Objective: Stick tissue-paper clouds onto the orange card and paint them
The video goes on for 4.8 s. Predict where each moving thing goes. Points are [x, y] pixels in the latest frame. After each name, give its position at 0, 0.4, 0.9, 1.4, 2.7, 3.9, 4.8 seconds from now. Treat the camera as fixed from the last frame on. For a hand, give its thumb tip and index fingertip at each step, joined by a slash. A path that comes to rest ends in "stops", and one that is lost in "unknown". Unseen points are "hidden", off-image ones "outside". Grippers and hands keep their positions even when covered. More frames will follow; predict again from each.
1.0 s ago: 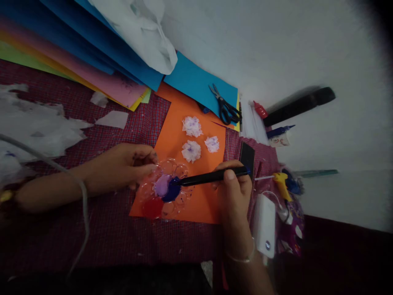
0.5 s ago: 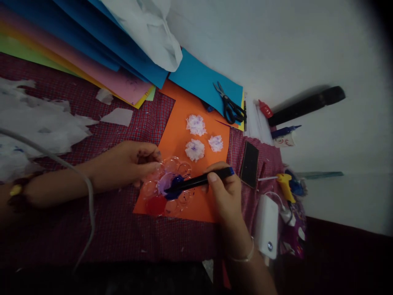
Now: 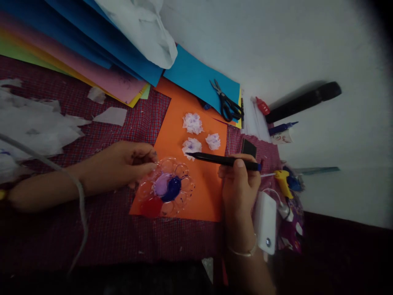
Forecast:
black pen with blue end: [224, 161] [222, 159] [194, 177] [200, 175] [208, 178] [204, 180] [203, 187]
right hand: [237, 159]/[233, 158] [232, 159]/[230, 156] [204, 174]/[201, 172] [213, 163]/[209, 168] [213, 175]/[211, 175] [207, 176]/[208, 178] [205, 186]/[204, 186]

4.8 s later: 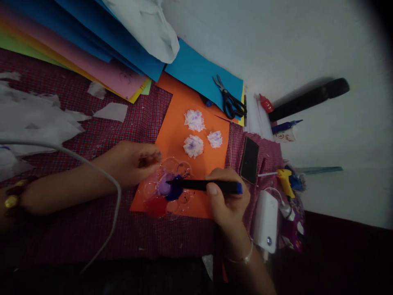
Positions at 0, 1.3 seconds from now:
right hand: [206, 184]/[206, 184] [219, 164]/[211, 172]

